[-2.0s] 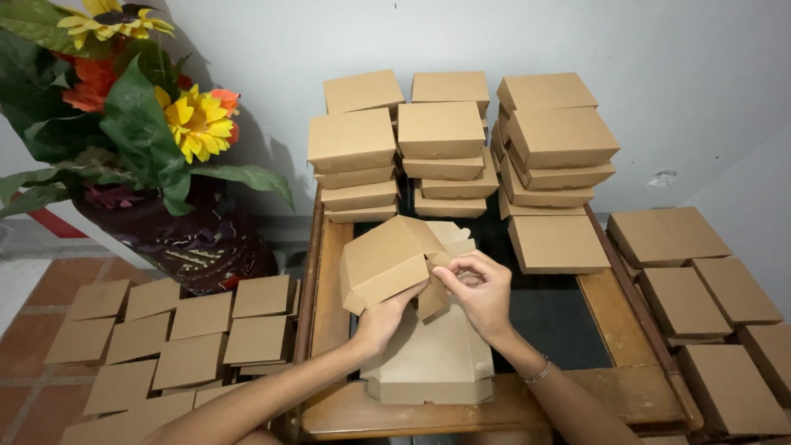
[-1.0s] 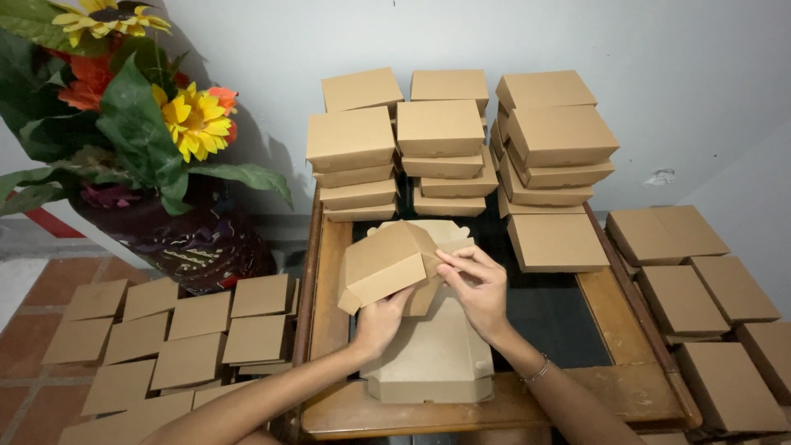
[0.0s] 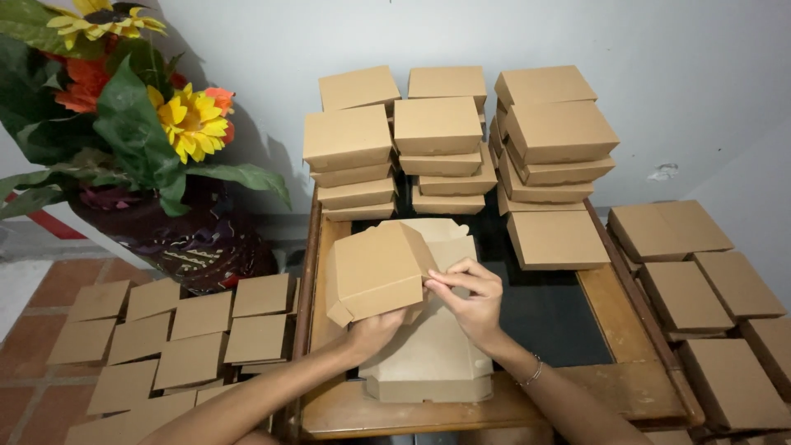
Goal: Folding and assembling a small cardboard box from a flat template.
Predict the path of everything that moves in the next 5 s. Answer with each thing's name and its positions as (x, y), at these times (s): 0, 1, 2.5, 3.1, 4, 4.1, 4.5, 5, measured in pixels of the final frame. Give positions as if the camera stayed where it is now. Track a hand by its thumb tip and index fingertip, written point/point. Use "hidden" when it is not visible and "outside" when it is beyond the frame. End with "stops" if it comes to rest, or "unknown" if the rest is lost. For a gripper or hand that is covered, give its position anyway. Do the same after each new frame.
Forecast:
brown cardboard clamshell box: (381, 271) (366, 267) (402, 260) (380, 251) (386, 255) (386, 255) (380, 269) (387, 261)
left hand: (400, 300)/(412, 280) (384, 301)/(389, 282) (420, 260)/(413, 246) (427, 268)/(419, 266) (425, 271)/(423, 275) (425, 271)/(423, 274) (434, 281)/(432, 284) (428, 273)/(429, 276)
right hand: (426, 280)/(430, 267) (426, 273)/(425, 266) (424, 266)/(433, 253) (430, 265)/(432, 256) (450, 261)/(446, 260) (451, 261)/(447, 262) (450, 274)/(448, 274) (448, 266)/(445, 269)

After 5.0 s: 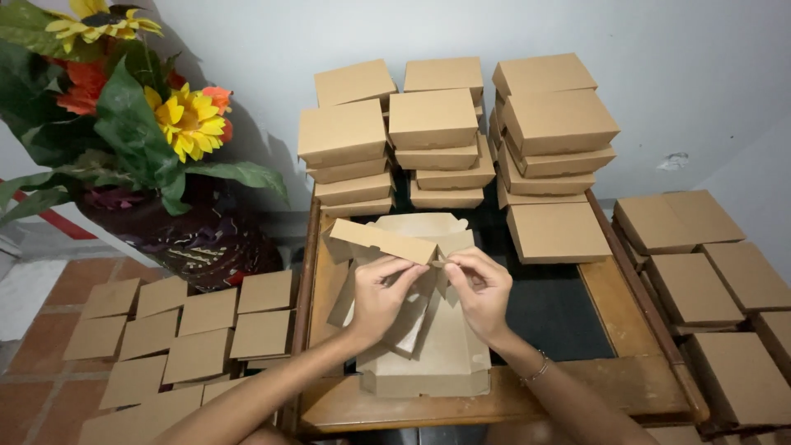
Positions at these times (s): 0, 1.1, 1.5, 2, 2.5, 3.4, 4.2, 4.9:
brown cardboard clamshell box: (384, 256) (375, 263) (374, 266) (375, 268) (373, 266) (386, 288) (434, 313) (431, 323)
left hand: (426, 267)/(426, 270) (420, 264)/(421, 253) (423, 266)/(420, 254) (422, 270)/(419, 257) (419, 269)/(416, 257) (457, 316)/(451, 268) (405, 252)/(401, 233) (418, 281)/(423, 230)
right hand: (446, 260)/(443, 263) (434, 259)/(437, 253) (432, 262)/(432, 258) (427, 266)/(427, 264) (419, 270)/(421, 266) (439, 253)/(442, 241) (425, 255)/(430, 240) (439, 253)/(433, 257)

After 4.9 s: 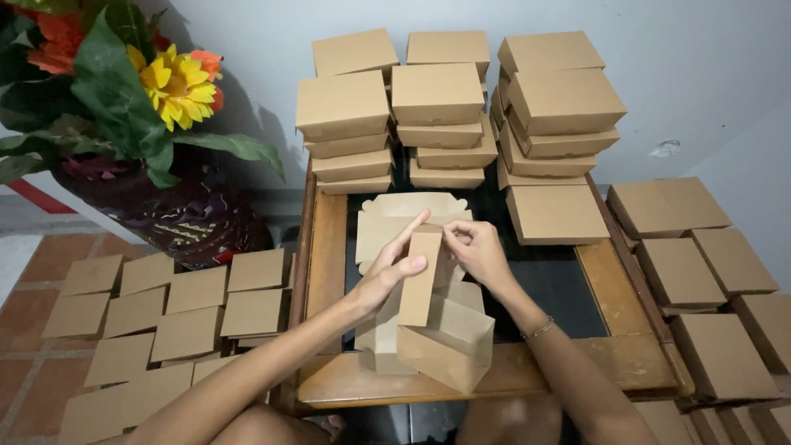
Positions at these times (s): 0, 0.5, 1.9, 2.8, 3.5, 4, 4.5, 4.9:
brown cardboard clamshell box: (435, 303) (435, 306) (435, 303) (410, 223) (425, 208) (376, 231) (386, 249) (383, 249)
left hand: (428, 260)/(429, 209) (433, 268)/(434, 212) (423, 255)/(427, 206) (435, 280)/(358, 185) (437, 248)/(429, 247) (444, 253)/(444, 248) (450, 256)/(453, 253) (446, 253)/(444, 253)
right hand: (442, 233)/(436, 237) (443, 238)/(439, 235) (442, 239)/(436, 246) (422, 267)/(435, 265) (465, 226)/(453, 223) (442, 249)/(439, 230) (456, 250)/(434, 248) (452, 249)/(439, 246)

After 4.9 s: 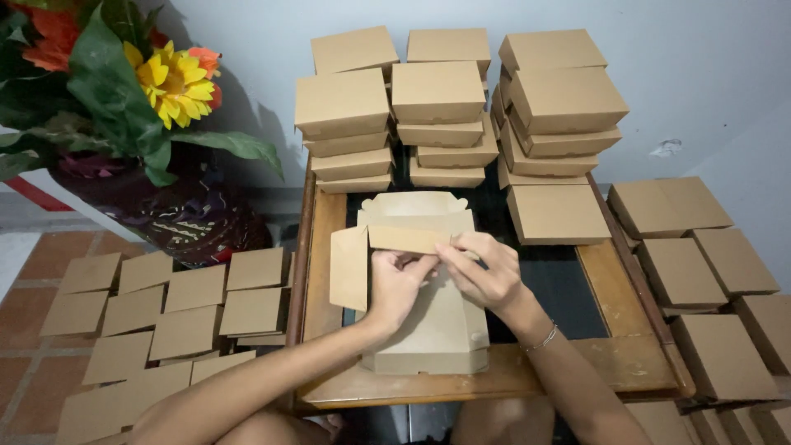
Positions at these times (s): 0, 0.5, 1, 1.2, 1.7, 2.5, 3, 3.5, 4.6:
brown cardboard clamshell box: (381, 250) (379, 241) (379, 238) (379, 240) (377, 241) (375, 237) (377, 236) (378, 232) (372, 229)
left hand: (444, 254)/(442, 254) (438, 246)/(444, 242) (443, 249)/(448, 243) (440, 247)/(446, 242) (438, 246)/(440, 240) (437, 243)/(442, 238) (437, 242)/(442, 236) (439, 245)/(443, 236) (431, 240)/(434, 234)
right hand: (451, 250)/(437, 248) (430, 243)/(435, 229) (439, 236)/(437, 229) (444, 231)/(441, 229) (445, 228)/(442, 232) (439, 232)/(438, 229) (441, 232)/(440, 227) (443, 229)/(442, 225) (429, 243)/(432, 226)

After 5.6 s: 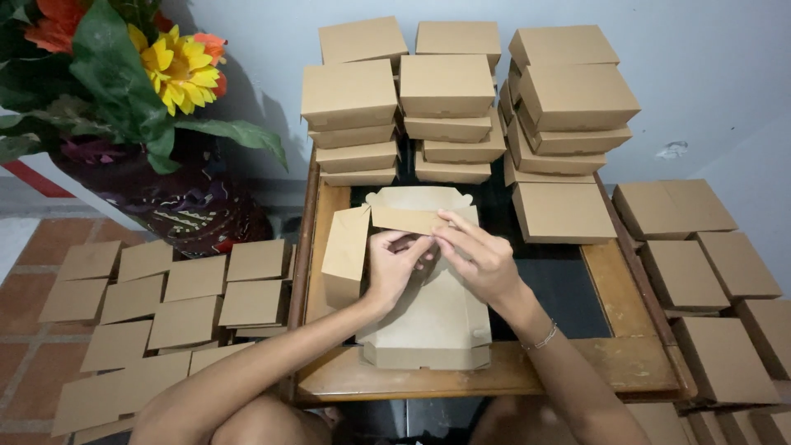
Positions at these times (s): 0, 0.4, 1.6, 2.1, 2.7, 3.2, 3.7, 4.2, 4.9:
brown cardboard clamshell box: (368, 237) (379, 238) (410, 252) (410, 253) (409, 249) (419, 222) (419, 227) (407, 220) (420, 229)
left hand: (437, 237)/(433, 229) (442, 241)/(443, 222) (448, 299)/(476, 277) (451, 299)/(472, 281) (454, 300)/(463, 286) (439, 285)/(433, 242) (406, 237)/(378, 198) (378, 235)/(351, 185) (410, 247)/(387, 188)
right hand: (439, 236)/(433, 231) (446, 228)/(444, 218) (444, 225)/(440, 227) (441, 221)/(440, 225) (442, 222)/(438, 222) (446, 202)/(447, 194) (436, 287)/(448, 284) (455, 252)/(455, 246) (448, 230)/(436, 180)

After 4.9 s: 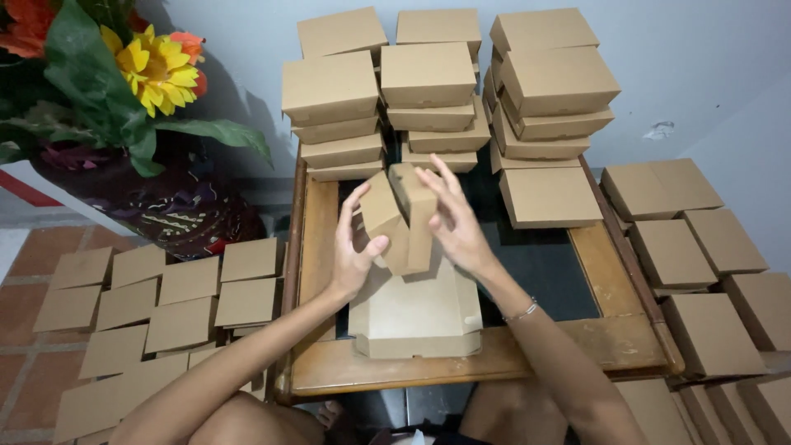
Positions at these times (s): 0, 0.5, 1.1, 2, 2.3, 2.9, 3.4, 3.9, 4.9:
brown cardboard clamshell box: (402, 219) (408, 236) (406, 238) (440, 235) (443, 231) (442, 221) (407, 236) (409, 234) (401, 244)
left hand: (392, 237)/(368, 179) (406, 260)/(396, 191) (407, 254)/(410, 219) (414, 251)/(414, 255) (421, 251)/(410, 266) (398, 247)/(391, 200) (408, 255)/(391, 213) (415, 261)/(404, 227) (385, 203)/(385, 195)
right hand: (428, 218)/(416, 169) (435, 262)/(408, 174) (435, 273)/(409, 177) (492, 221)/(455, 152) (497, 219)/(461, 148) (497, 210)/(489, 148) (436, 278)/(430, 177) (436, 278)/(432, 178) (413, 313)/(420, 193)

